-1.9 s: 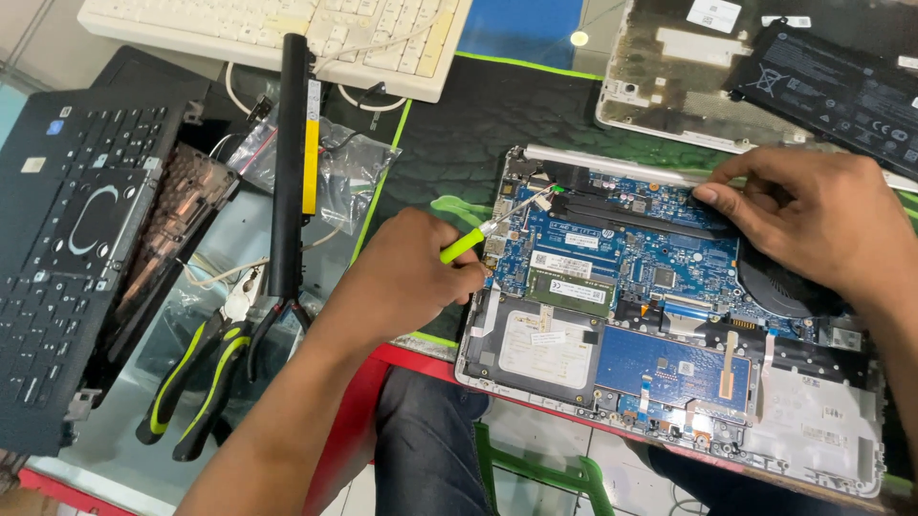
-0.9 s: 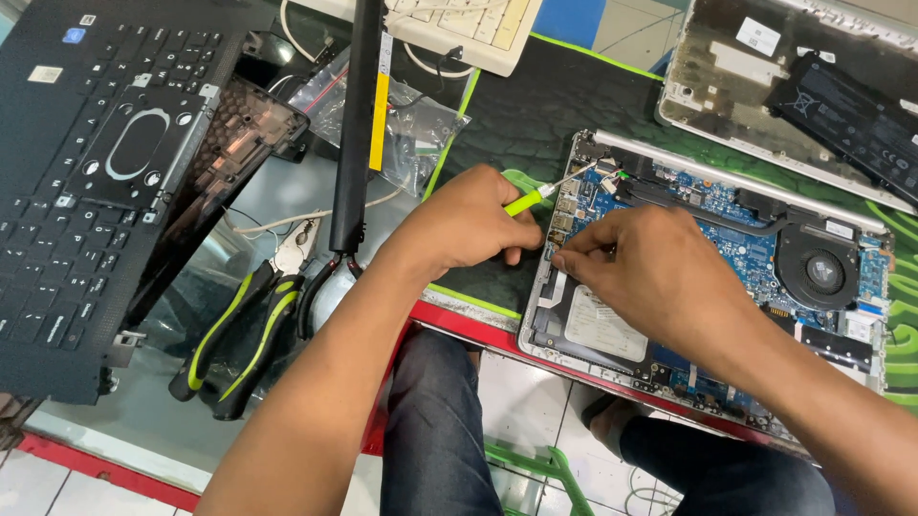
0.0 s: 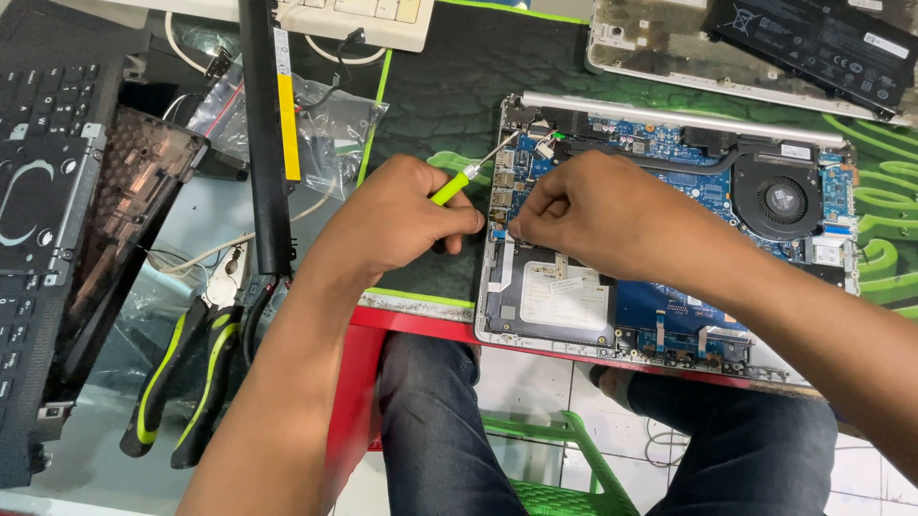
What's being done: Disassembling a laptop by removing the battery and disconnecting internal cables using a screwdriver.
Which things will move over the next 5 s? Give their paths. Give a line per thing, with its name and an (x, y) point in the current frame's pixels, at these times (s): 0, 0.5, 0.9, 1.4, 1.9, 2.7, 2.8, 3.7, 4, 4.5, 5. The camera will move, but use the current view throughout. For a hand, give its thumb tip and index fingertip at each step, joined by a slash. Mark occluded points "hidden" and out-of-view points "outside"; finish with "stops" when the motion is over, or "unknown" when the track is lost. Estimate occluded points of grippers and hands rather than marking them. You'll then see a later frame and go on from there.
lime green screwdriver: (460, 181) (506, 241) (510, 234) (509, 232) (514, 250) (506, 246) (505, 239) (508, 231) (498, 227) (507, 224) (495, 252)
hard drive in black caddy with white label: (562, 298) (562, 298) (562, 298) (562, 298) (562, 297) (570, 292) (609, 283) (834, 44) (820, 41) stops
opened silver laptop with blue motherboard: (677, 236) (677, 236) (677, 236) (677, 236) (677, 236) (677, 236) (677, 236) (677, 236) (677, 236) (679, 235) (665, 251)
left hand: (492, 226)/(465, 243) (487, 267)/(442, 279) (482, 260)/(447, 276) (479, 264)/(450, 281) (480, 278)/(446, 289) (505, 275)/(484, 312) (507, 272)/(486, 311) (520, 260)/(496, 291) (516, 253)/(480, 273) (503, 252)/(471, 267) (487, 271)/(453, 268)
right hand: (522, 227)/(530, 230) (632, 314)/(615, 295) (643, 324)/(611, 296) (633, 336)/(627, 288) (625, 320)/(608, 295) (653, 300)/(630, 292) (694, 302)/(666, 293) (893, 46)/(895, 66) (859, 98)/(873, 120) (830, 208)/(856, 212) (799, 240)/(848, 229)

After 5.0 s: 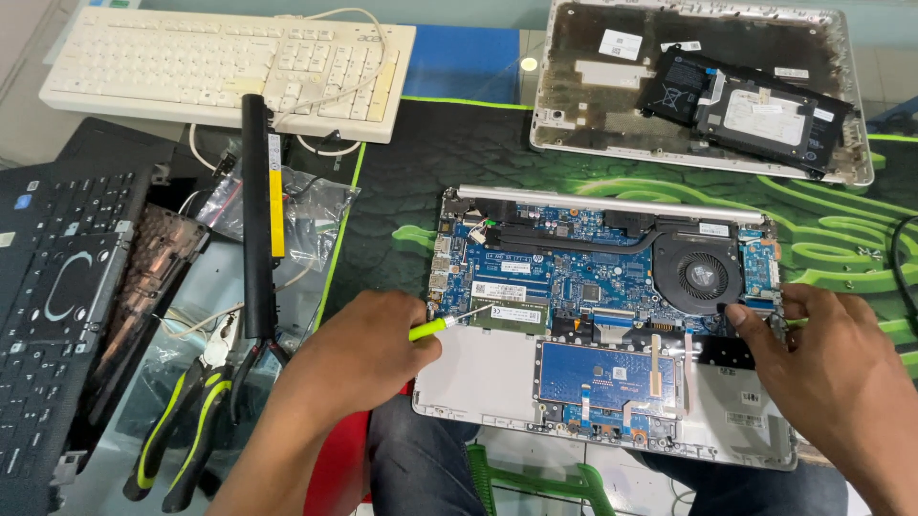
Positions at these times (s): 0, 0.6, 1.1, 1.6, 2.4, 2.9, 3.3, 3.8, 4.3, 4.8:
lime green screwdriver: (438, 325) (425, 242) hidden hidden hidden hidden (445, 248) (440, 255) (448, 248) hidden
left hand: (429, 344)/(400, 340) (389, 259)/(414, 268) (409, 255)/(419, 275) (420, 275)/(453, 282) (412, 267)/(435, 290) (381, 288)/(441, 268) (402, 255)/(425, 262) (409, 262)/(411, 276) (389, 259)/(413, 281) (394, 258)/(411, 292)
right hand: (736, 308)/(792, 295) (453, 273)/(434, 239) (476, 250)/(478, 260) (506, 253)/(521, 255) (473, 242)/(480, 262) (590, 164)/(587, 148) (604, 167)/(602, 165) (615, 164)/(614, 160) stops

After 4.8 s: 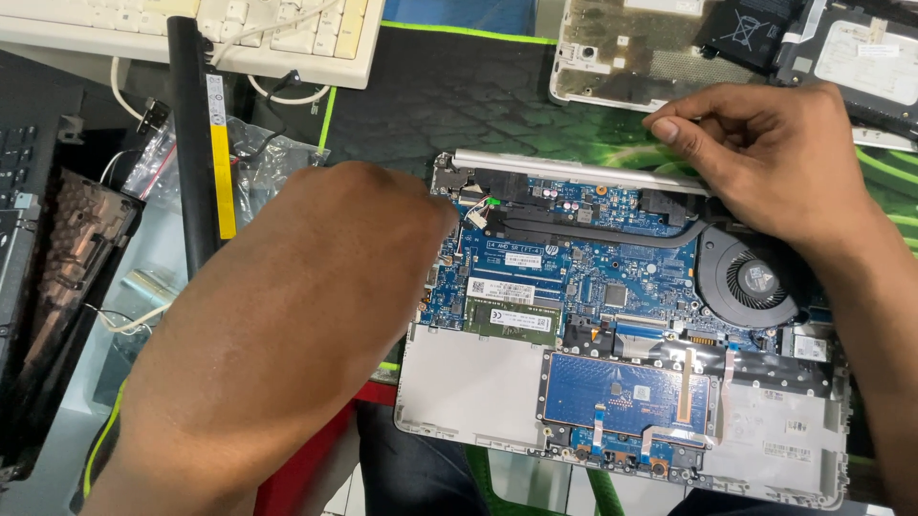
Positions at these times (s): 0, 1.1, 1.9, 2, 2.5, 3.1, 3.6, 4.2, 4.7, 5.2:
lime green screwdriver: hidden (447, 245) (460, 252) (456, 251) (454, 253) (447, 252) (424, 264) (460, 234) (485, 228) (460, 214)
opened silver laptop with blue motherboard: (625, 320) (625, 320) (625, 320) (625, 320) (625, 320) (625, 320) (628, 320) (637, 333) stops
left hand: (361, 266)/(384, 314) (444, 261)/(441, 251) (435, 259)/(427, 261) (430, 257)/(428, 264) (432, 255)/(448, 249) (441, 261)/(446, 244) (448, 275)/(399, 308) (479, 244)/(457, 237) (473, 242)/(461, 239) (469, 232)/(447, 250)
right hand: (658, 131)/(663, 123) (526, 259)/(512, 192) (473, 274)/(456, 250) (473, 276)/(457, 250) (469, 275)/(459, 252) (468, 272)/(463, 251) (639, 206)/(643, 162) (648, 211)/(633, 190) (657, 221)/(629, 191) (660, 218)/(633, 194)

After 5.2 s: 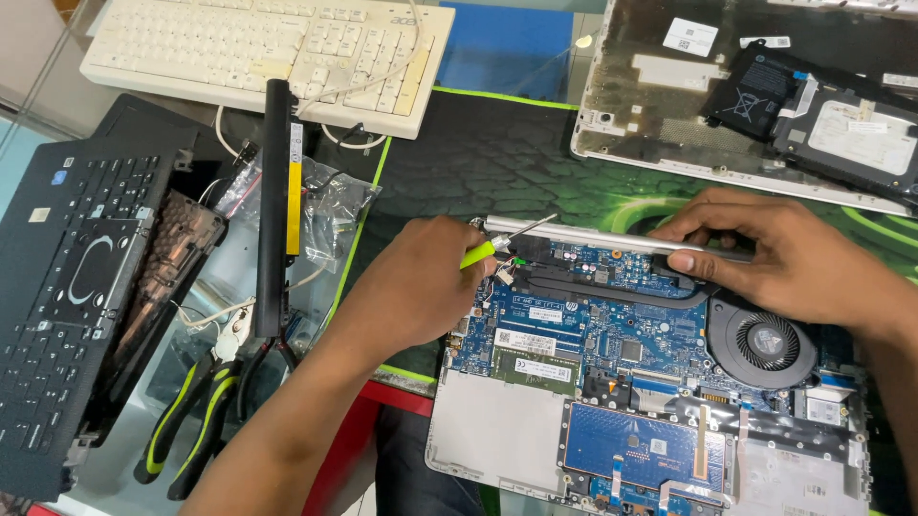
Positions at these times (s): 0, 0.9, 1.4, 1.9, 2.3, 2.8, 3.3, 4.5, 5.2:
lime green screwdriver: (488, 248) (511, 250) (476, 192) (486, 236) (484, 235) (489, 231) hidden hidden hidden
left hand: (494, 264)/(473, 279) (503, 269)/(487, 274) (463, 230)/(457, 218) (429, 236)/(435, 261) (439, 261)/(454, 284) (469, 255)/(478, 282) (445, 254)/(507, 246) (518, 250)/(567, 233) (520, 214)/(536, 206)
right hand: (675, 265)/(651, 243) (675, 268)/(655, 242) (685, 254)/(657, 241) (698, 227)/(666, 230) (701, 226)/(668, 231) (699, 228)/(667, 229) (695, 230)/(664, 234) (534, 251)/(539, 241) (513, 259)/(523, 264)

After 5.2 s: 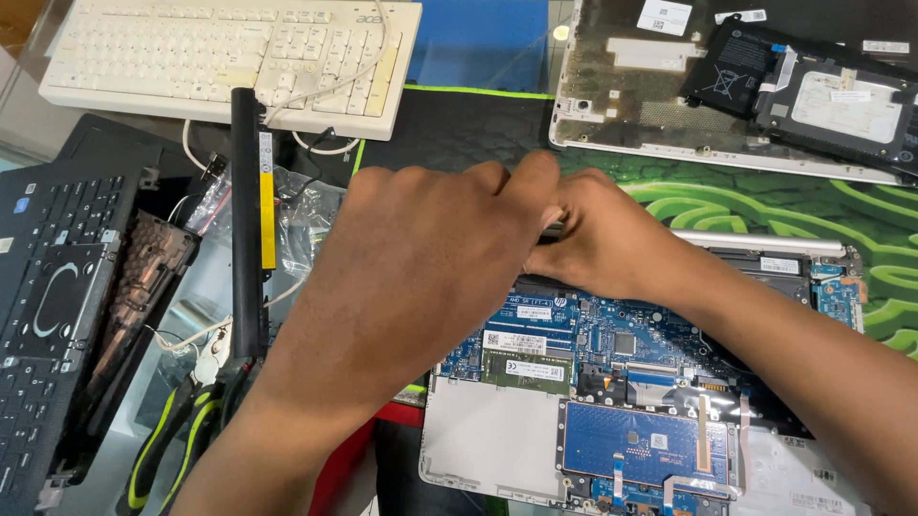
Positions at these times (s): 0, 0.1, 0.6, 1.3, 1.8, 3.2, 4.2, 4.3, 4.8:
left hand: (498, 207)/(514, 198) (497, 217)/(527, 203) (488, 223)/(468, 227) (489, 223)/(449, 231) (450, 243)/(470, 267) (475, 254)/(521, 237) (476, 252)/(515, 232) (479, 260)/(518, 230) (454, 239)/(503, 232)
right hand: (498, 255)/(509, 260) (509, 249)/(520, 260) (500, 281)/(491, 254) (498, 265)/(498, 259) (512, 267)/(487, 263) (514, 263)/(548, 287) (509, 269)/(528, 286) (521, 278)/(535, 279) (511, 285)/(551, 286)

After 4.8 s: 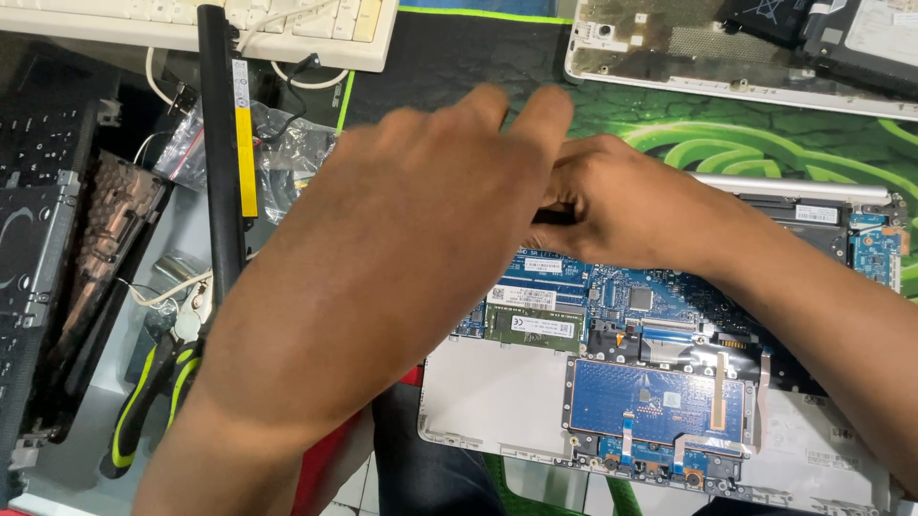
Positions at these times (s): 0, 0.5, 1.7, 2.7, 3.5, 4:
left hand: (460, 173)/(518, 166) (466, 171)/(513, 154) (567, 211)/(605, 150) (589, 136)/(595, 164) (589, 153)/(658, 157) (633, 142)/(681, 123)
right hand: (518, 236)/(562, 238) (522, 239)/(544, 234) (617, 150)/(591, 179) (601, 218)/(639, 186) (646, 179)/(659, 199) (613, 229)/(626, 218)

